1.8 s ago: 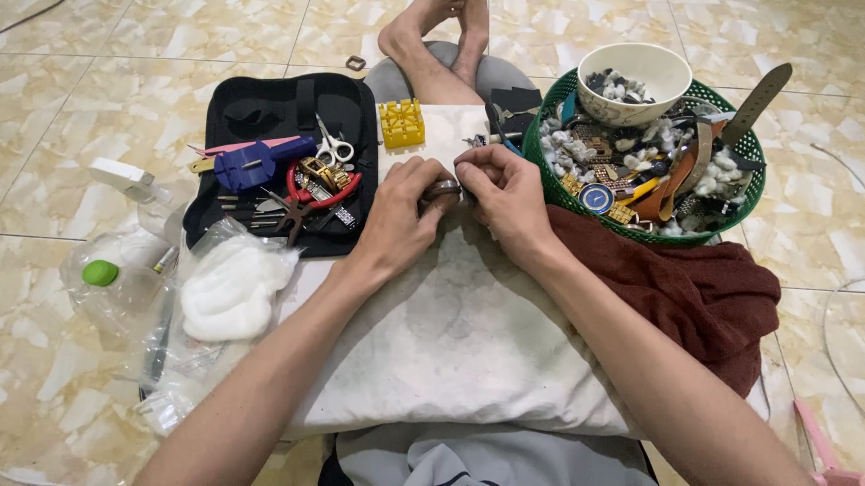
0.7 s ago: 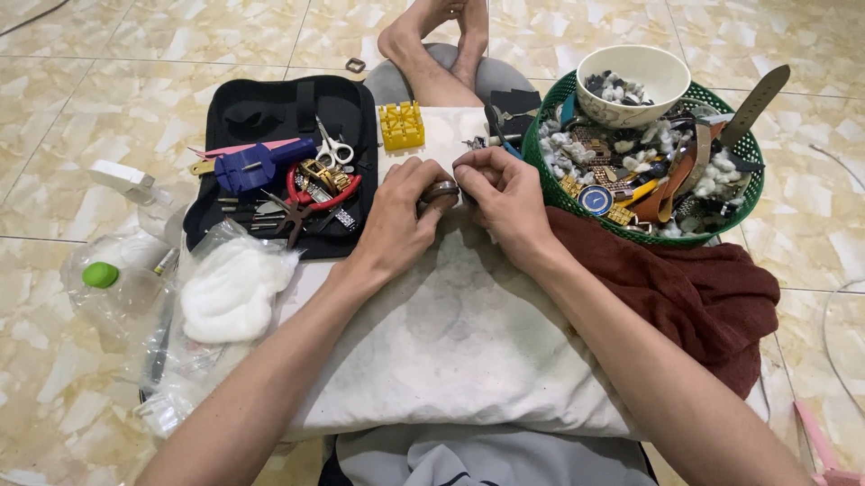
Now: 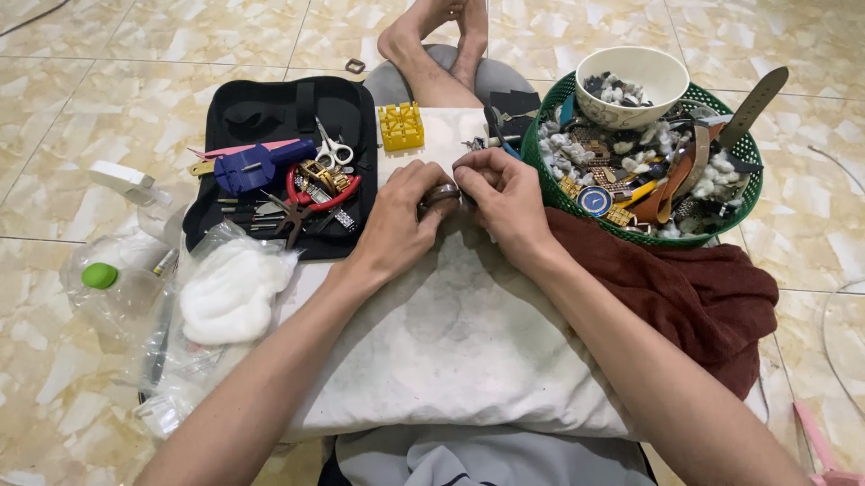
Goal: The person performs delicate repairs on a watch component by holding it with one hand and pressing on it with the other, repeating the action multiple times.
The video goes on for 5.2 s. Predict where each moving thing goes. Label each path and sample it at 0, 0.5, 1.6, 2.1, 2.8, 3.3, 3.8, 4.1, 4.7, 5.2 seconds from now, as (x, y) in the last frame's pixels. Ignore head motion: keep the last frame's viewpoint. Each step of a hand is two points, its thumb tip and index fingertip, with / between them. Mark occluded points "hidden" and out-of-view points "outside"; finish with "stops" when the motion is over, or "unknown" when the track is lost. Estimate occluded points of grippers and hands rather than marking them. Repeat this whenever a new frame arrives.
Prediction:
left hand: (452, 196)/(453, 192) (453, 199)/(454, 190) (452, 195)/(448, 188) (451, 196)/(448, 191) (454, 194)/(450, 190) (453, 197)/(450, 191) (454, 197)/(451, 193) (451, 194)/(451, 191) (447, 193)/(448, 177) (447, 184)/(434, 175)

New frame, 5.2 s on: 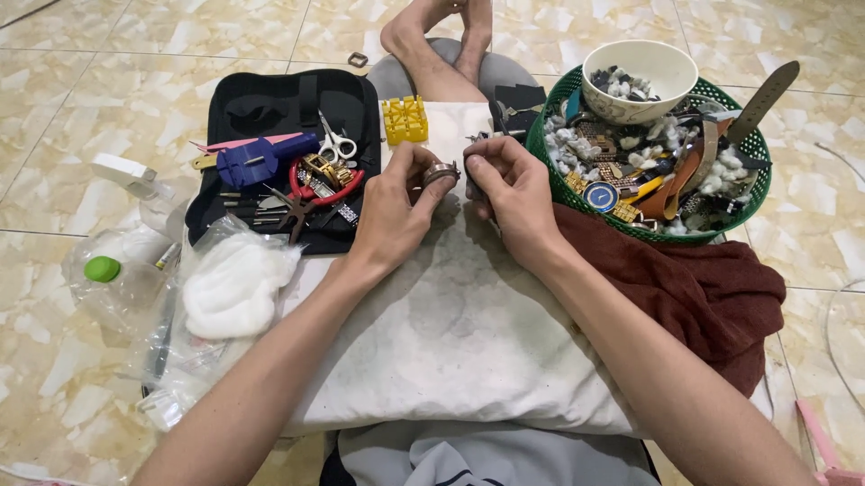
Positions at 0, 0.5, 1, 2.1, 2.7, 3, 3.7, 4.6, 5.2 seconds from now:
left hand: (449, 179)/(436, 170) (454, 192)/(441, 182) (453, 195)/(438, 186) (452, 197)/(439, 189) (447, 200)/(440, 191) (442, 203)/(435, 191) (448, 200)/(437, 192) (455, 183)/(450, 171) (455, 187)/(447, 175)
right hand: (475, 159)/(467, 152) (467, 172)/(460, 163) (465, 172)/(458, 165) (460, 176)/(452, 166) (455, 180)/(446, 170) (449, 182)/(442, 170) (460, 175)/(451, 166) (468, 171)/(456, 164) (468, 171)/(457, 165)

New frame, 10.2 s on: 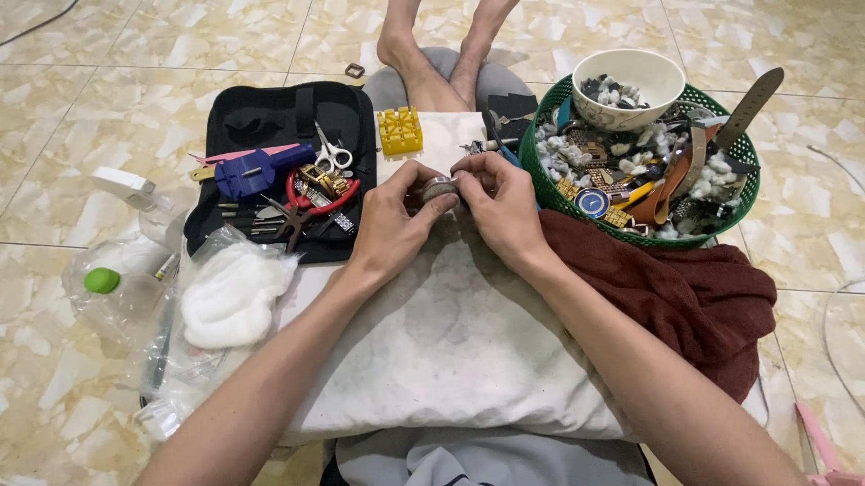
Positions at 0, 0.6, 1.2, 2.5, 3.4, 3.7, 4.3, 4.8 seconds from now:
small dark sandpaper piece: (462, 201) (460, 199) (462, 201) (461, 200) (464, 201) (463, 201) (476, 187) (468, 196)
left hand: (454, 197)/(445, 184) (451, 192)/(440, 181) (451, 194)/(442, 182) (451, 194)/(442, 182) (455, 195)/(444, 180) (453, 193)/(444, 181) (446, 181)/(437, 167) (447, 188)/(448, 174)
right hand: (464, 175)/(453, 169) (464, 176)/(453, 171) (464, 177)/(452, 169) (463, 179)/(451, 171) (464, 178)/(451, 171) (464, 177)/(454, 171) (480, 164)/(471, 157) (466, 171)/(465, 162)

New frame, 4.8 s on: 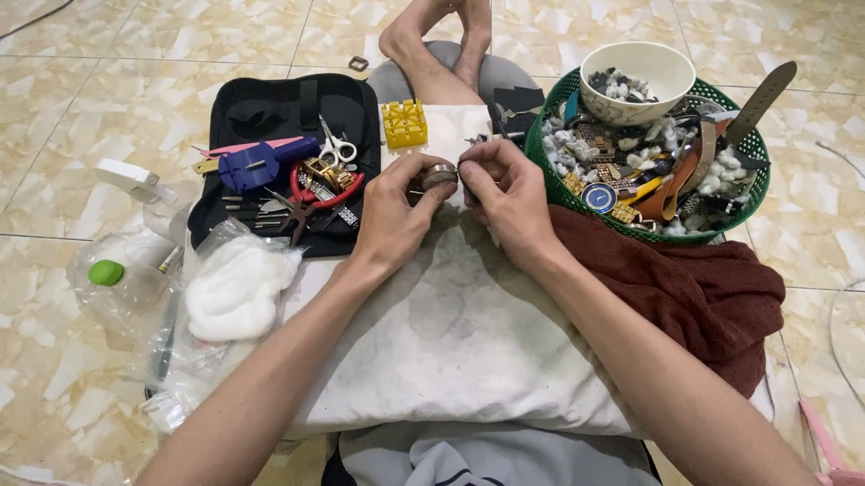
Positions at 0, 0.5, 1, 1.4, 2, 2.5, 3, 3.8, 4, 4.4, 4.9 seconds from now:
left hand: (450, 182)/(450, 168) (453, 192)/(448, 184) (453, 192)/(447, 186) (453, 192)/(447, 184) (453, 190)/(448, 180) (451, 188)/(448, 179) (453, 192)/(447, 185) stops

